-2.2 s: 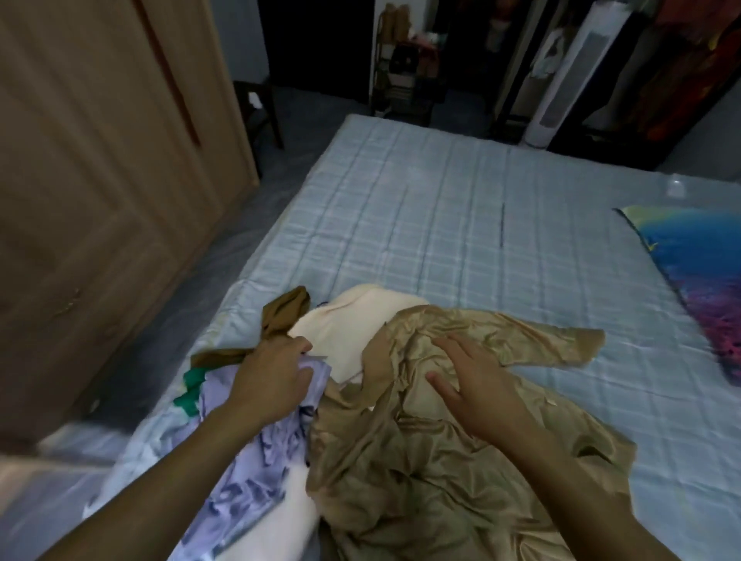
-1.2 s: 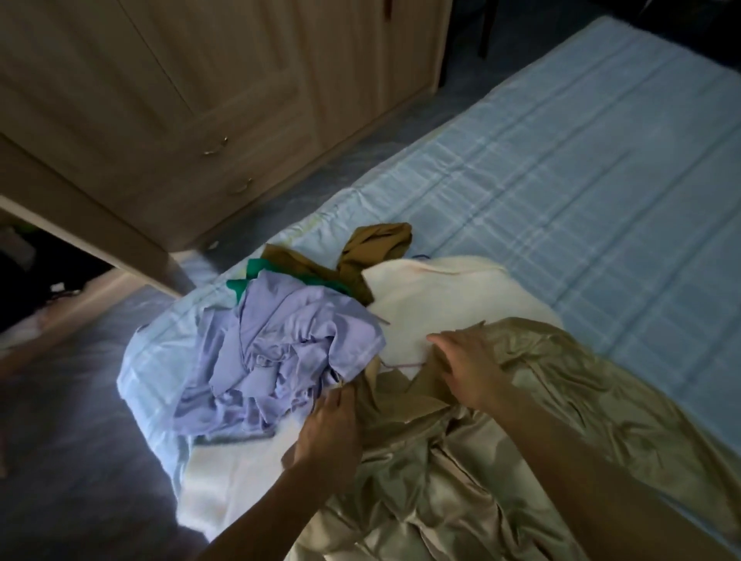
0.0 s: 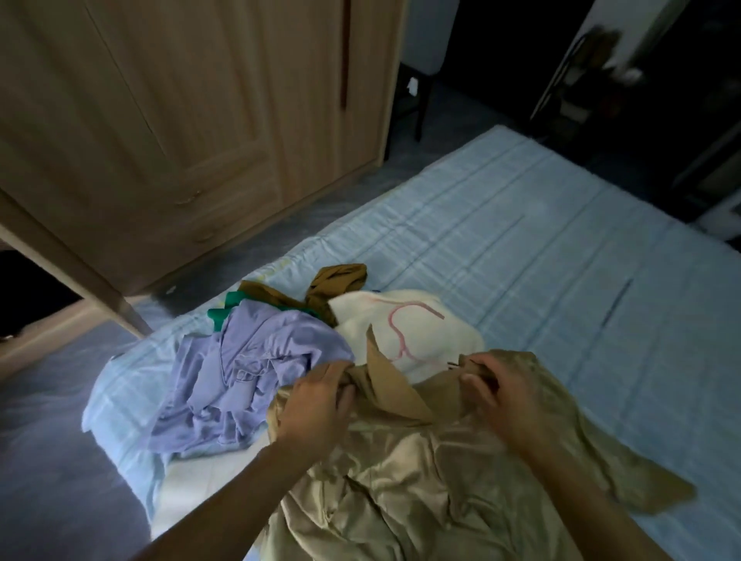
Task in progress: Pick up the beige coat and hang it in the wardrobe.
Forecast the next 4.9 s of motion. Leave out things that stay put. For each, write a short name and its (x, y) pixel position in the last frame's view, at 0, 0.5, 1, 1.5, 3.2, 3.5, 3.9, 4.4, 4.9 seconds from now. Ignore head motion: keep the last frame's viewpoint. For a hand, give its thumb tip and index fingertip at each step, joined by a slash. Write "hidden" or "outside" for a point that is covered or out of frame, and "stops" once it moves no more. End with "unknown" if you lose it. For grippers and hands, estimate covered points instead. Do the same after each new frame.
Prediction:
beige coat with pink hanger: (423, 492) (396, 458) (113, 506) outside outside outside hidden hidden hidden
left hand: (351, 385)/(355, 375) (213, 409)/(245, 354) unknown
right hand: (466, 372)/(465, 370) (654, 372)/(685, 360) unknown

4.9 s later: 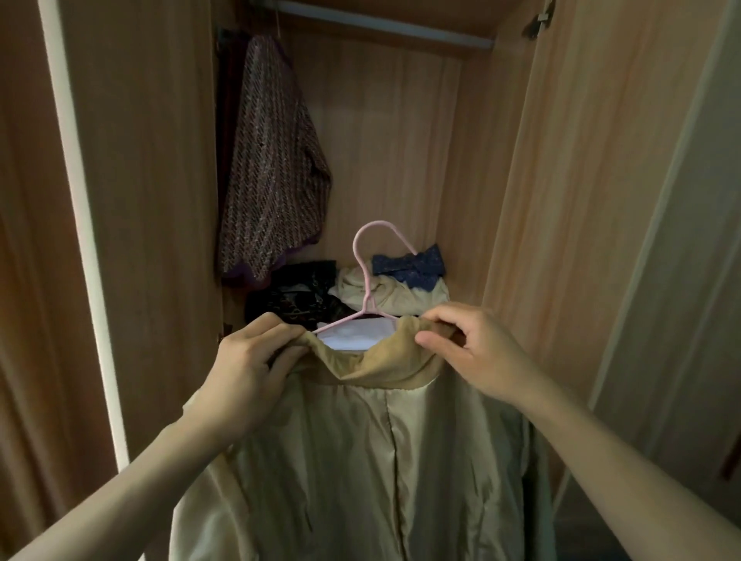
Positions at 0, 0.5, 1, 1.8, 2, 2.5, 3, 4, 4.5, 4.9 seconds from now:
beige coat with pink hanger: (370, 463) (305, 438) (355, 341) (357, 219) (344, 196) (352, 163) (340, 140) (284, 123) (292, 140) (294, 172)
left hand: (301, 344)/(309, 337) (266, 334)/(271, 330) (312, 279)/(314, 280) (322, 181)/(318, 174) (313, 156)/(311, 149) (307, 119)/(305, 113) (308, 71)/(308, 68) (275, 57)/(274, 51) (261, 137)/(253, 104) (264, 197)/(256, 165)
right hand: (418, 331)/(417, 335) (403, 322)/(404, 327) (406, 282)/(408, 291) (398, 190)/(399, 186) (389, 168)/(390, 164) (370, 134)/(373, 132) (346, 91)/(350, 91) (298, 68)/(300, 61) (276, 134)/(289, 111) (282, 188)/(287, 158)

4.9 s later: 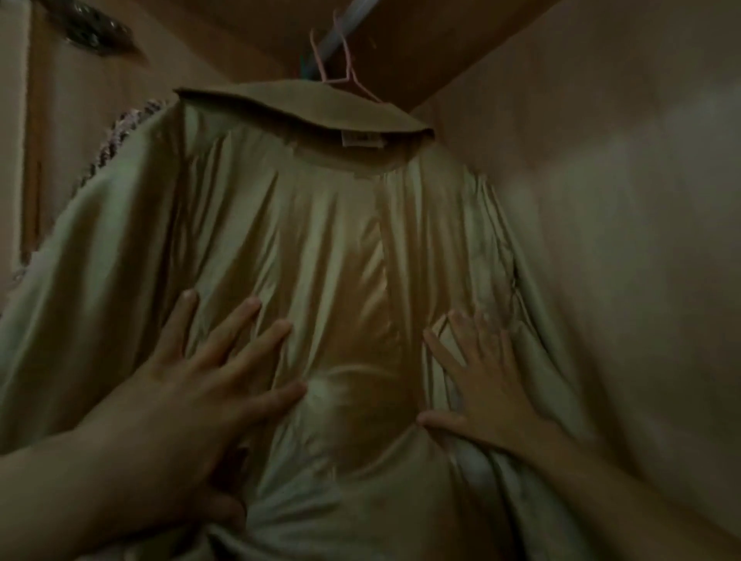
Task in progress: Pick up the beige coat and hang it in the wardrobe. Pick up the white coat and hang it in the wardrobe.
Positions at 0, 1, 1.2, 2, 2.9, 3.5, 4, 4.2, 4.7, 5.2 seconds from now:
right hand: (416, 416)/(430, 327) outside/(709, 527) unknown

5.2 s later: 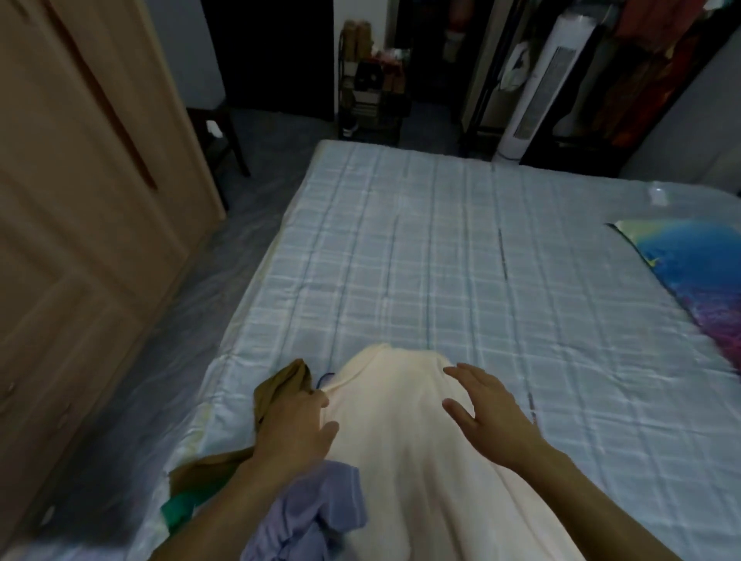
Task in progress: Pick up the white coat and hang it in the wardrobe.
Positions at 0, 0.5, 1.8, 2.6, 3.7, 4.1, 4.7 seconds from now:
white coat with purple hanger: (423, 474) (423, 474) (443, 433) outside hidden hidden hidden
left hand: (338, 417)/(327, 399) (342, 392)/(325, 384) (387, 416)/(383, 383) (650, 229)/(698, 67) unknown
right hand: (440, 400)/(445, 370) (397, 357)/(389, 335) (453, 367)/(450, 341) outside unknown

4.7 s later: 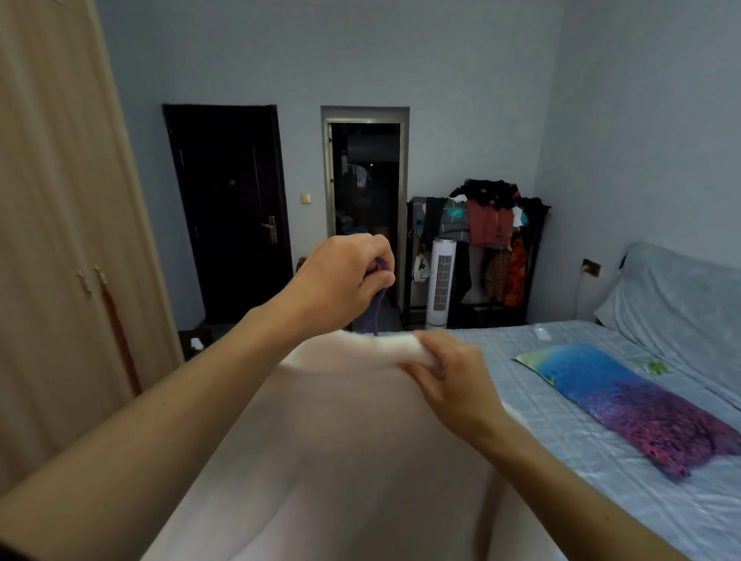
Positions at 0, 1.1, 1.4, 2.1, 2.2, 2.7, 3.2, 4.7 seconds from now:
white coat with purple hanger: (365, 463) (314, 490) (253, 488) outside outside hidden hidden hidden
left hand: (393, 271)/(391, 273) (263, 373)/(261, 383) (338, 381)/(333, 382) outside/(53, 548) outside unknown
right hand: (404, 360)/(406, 345) (377, 366)/(389, 367) (337, 387)/(349, 400) (341, 465)/(324, 437) (325, 472)/(299, 435) outside unknown

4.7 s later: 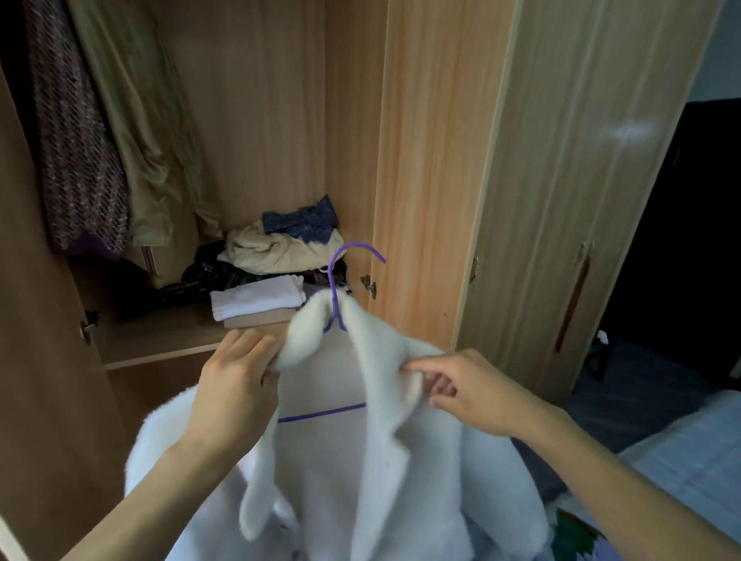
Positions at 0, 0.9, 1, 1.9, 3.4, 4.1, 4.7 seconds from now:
white coat with purple hanger: (347, 463) (374, 418) (383, 407) (267, 256) (210, 103) (167, 41) (122, 37)
left hand: (262, 368)/(281, 345) (322, 338)/(316, 298) (325, 338)/(319, 287) (214, 193)/(209, 170) (168, 31)/(169, 12) outside outside
right hand: (428, 399)/(397, 368) (425, 326)/(427, 308) (430, 324)/(433, 306) (315, 195)/(313, 176) (227, 53)/(231, 41) outside outside

